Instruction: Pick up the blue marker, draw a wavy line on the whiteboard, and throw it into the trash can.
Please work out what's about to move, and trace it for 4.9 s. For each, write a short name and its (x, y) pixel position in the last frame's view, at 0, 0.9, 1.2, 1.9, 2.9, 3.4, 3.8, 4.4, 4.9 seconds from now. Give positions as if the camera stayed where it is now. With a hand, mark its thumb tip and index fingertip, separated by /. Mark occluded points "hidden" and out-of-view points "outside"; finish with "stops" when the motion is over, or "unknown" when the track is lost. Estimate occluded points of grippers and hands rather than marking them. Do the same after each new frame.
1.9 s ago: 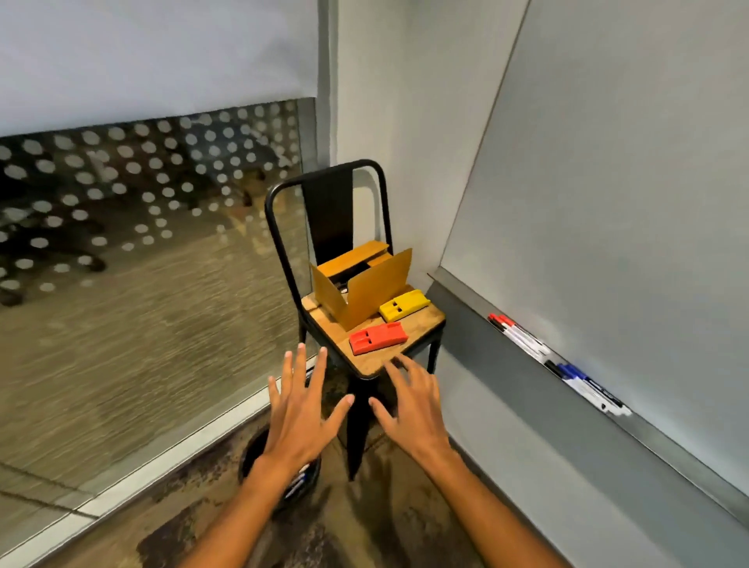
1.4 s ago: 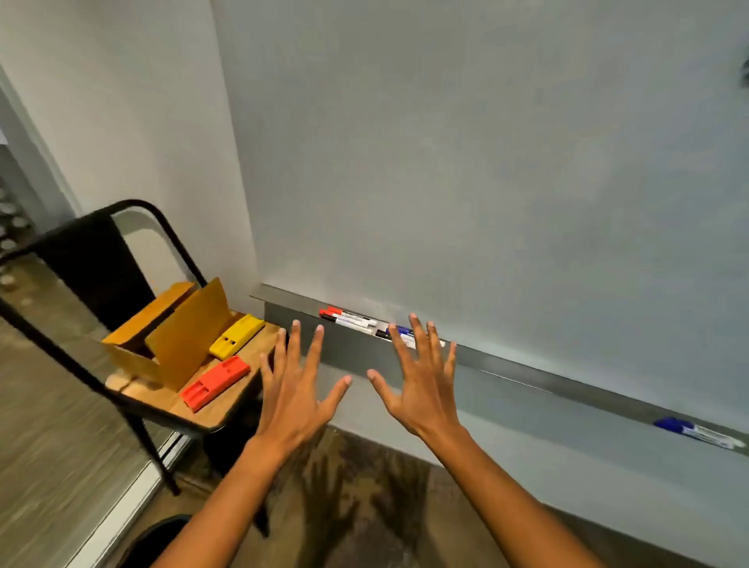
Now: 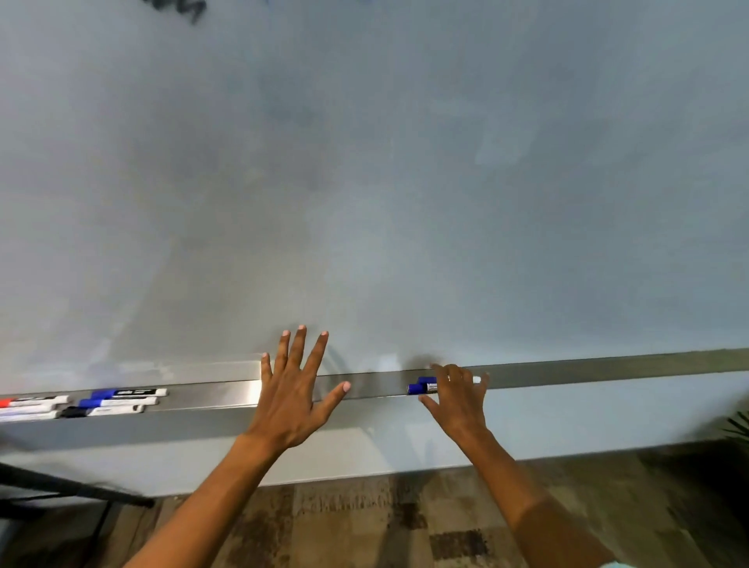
blue-capped marker with printed label: (449, 379) (429, 379) (399, 348) (361, 285) (452, 137) outside outside (483, 55) (481, 114)
left hand: (346, 382)/(322, 332) (331, 373)/(316, 330) (352, 355)/(344, 315) (323, 303)/(325, 294) (229, 187)/(237, 174) (272, 38)/(263, 5) (326, 6)/outside (374, 85)/(368, 70) (374, 99)/(368, 83)
right hand: (422, 393)/(435, 370) (416, 379)/(413, 377) (388, 353)/(384, 343) (361, 274)/(366, 274) (394, 76)/(376, 86) outside outside (488, 16)/outside (485, 87)/(481, 66)

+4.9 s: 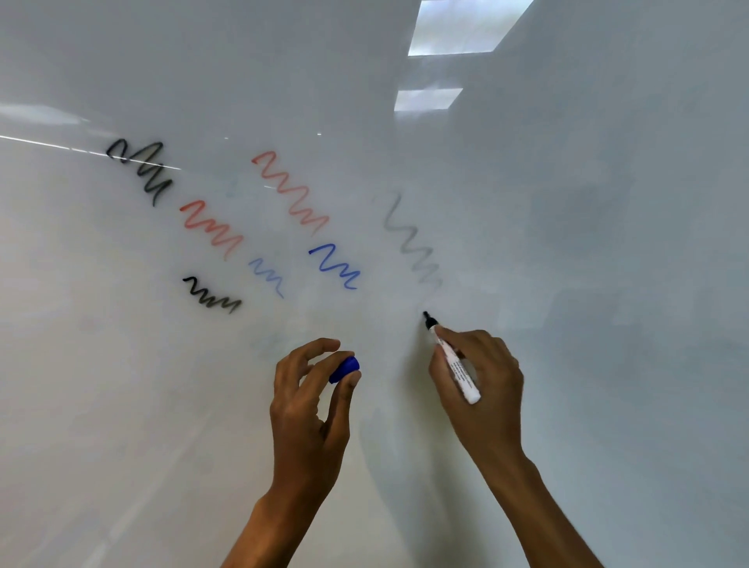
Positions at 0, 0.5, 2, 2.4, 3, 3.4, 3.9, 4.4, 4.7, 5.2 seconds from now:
blue-capped marker with printed label: (453, 360) (422, 334) (431, 447) (380, 469) (217, 519) outside outside hidden hidden hidden
left hand: (351, 372)/(349, 355) (339, 374)/(337, 356) (354, 442)/(355, 423) (322, 480)/(326, 464) (139, 549)/(150, 517) outside unknown
right hand: (447, 349)/(441, 333) (404, 335)/(399, 307) (451, 405)/(401, 435) (387, 435)/(357, 464) (195, 521)/(188, 518) outside outside unknown

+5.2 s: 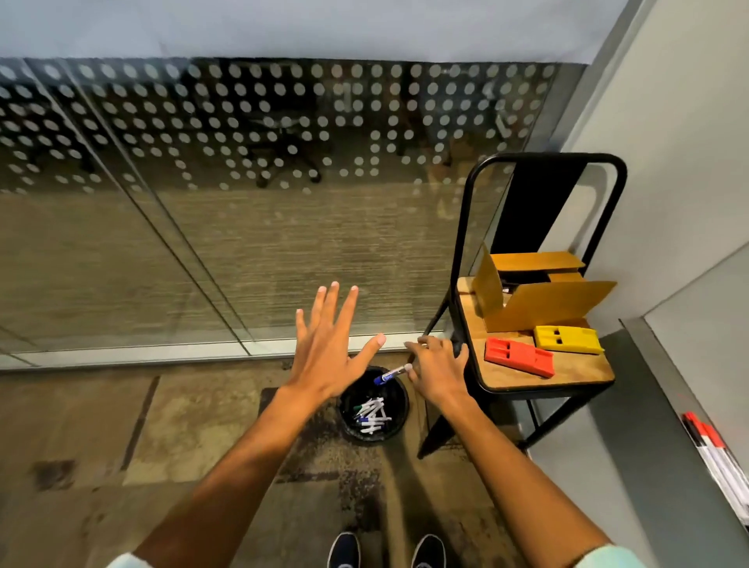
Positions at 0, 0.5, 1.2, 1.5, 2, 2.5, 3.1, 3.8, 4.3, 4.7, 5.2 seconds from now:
left hand: (380, 336)/(351, 288) (382, 345)/(361, 292) (538, 423)/(534, 341) (683, 567)/(689, 459) outside unknown
right hand: (407, 366)/(408, 340) (426, 363)/(443, 331) (563, 445)/(638, 415) outside unknown

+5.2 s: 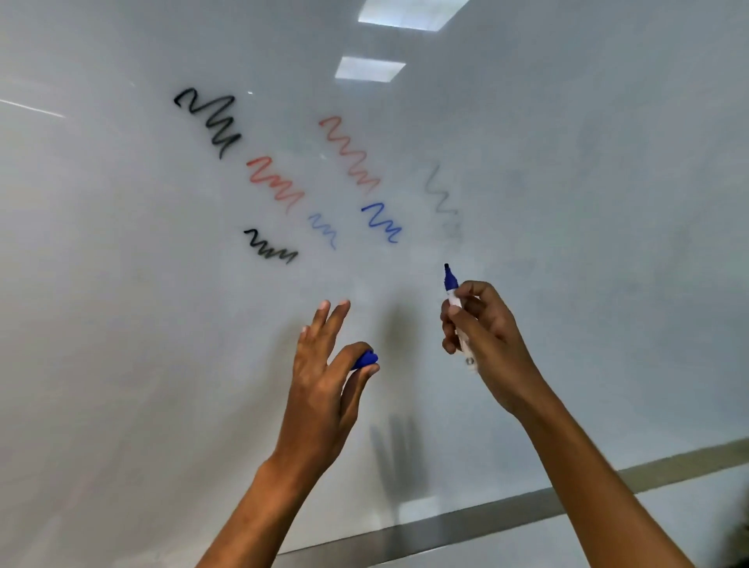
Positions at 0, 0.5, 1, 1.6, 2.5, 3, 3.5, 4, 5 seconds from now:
blue-capped marker with white barrel: (460, 319) (529, 214) (499, 173) (512, 219) (491, 319) (457, 340) (446, 359) (338, 420) outside
left hand: (373, 359)/(372, 356) (418, 284)/(415, 281) (436, 273)/(432, 268) (436, 278)/(432, 273) (420, 321)/(415, 318) (426, 351)/(424, 345) (424, 365)/(417, 362) (315, 446)/(302, 434) unknown
right hand: (458, 302)/(449, 295) (529, 192)/(509, 189) (501, 159)/(498, 147) (508, 209)/(506, 200) (492, 308)/(481, 312) (470, 336)/(455, 335) (457, 363)/(439, 351) (366, 421)/(353, 407) outside

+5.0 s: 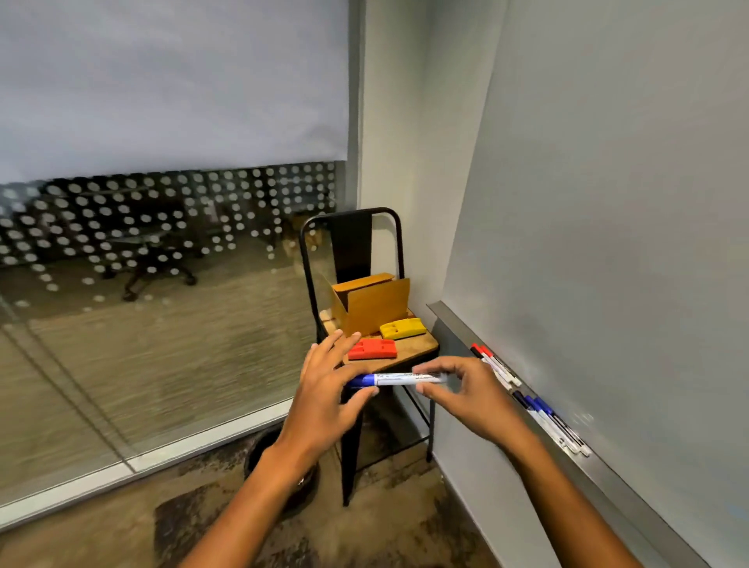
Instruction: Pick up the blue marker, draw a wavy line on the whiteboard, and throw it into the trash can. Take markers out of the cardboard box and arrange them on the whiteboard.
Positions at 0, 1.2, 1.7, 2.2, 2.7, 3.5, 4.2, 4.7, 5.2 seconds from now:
blue-capped marker with white barrel: (397, 379) (302, 393) hidden hidden hidden hidden hidden hidden hidden
left hand: (373, 389)/(372, 371) (269, 322)/(260, 305) (250, 330)/(237, 312) (285, 315)/(277, 296) (341, 280)/(338, 264) (367, 297)/(365, 300) (372, 301)/(359, 267) (379, 305)/(372, 287) (370, 309)/(372, 299)
right hand: (416, 385)/(411, 367) (312, 382)/(313, 384) (282, 368)/(288, 346) (308, 323)/(321, 298) (362, 274)/(371, 257) (378, 297)/(373, 301) (387, 282)/(388, 272) (391, 297)/(387, 292) (382, 306)/(378, 303)

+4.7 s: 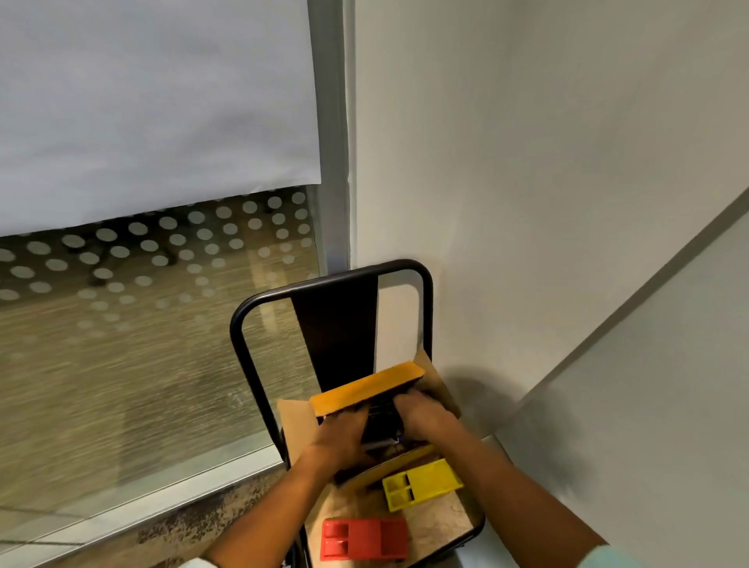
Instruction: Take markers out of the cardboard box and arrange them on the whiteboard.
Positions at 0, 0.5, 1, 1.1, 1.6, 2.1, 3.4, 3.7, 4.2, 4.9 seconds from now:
bunch of three blue markers: hidden hidden hidden (377, 431) (370, 419) (455, 445) hidden hidden outside outside
left hand: (381, 457)/(372, 402) (368, 431)/(373, 404) (371, 442)/(368, 423) (370, 436)/(372, 428) (363, 427)/(358, 416) (425, 456)/(427, 428) outside outside outside outside
right hand: (405, 429)/(399, 408) (388, 425)/(384, 408) (389, 422)/(388, 417) (379, 425)/(383, 417) (387, 417)/(386, 410) (436, 445)/(437, 433) unknown

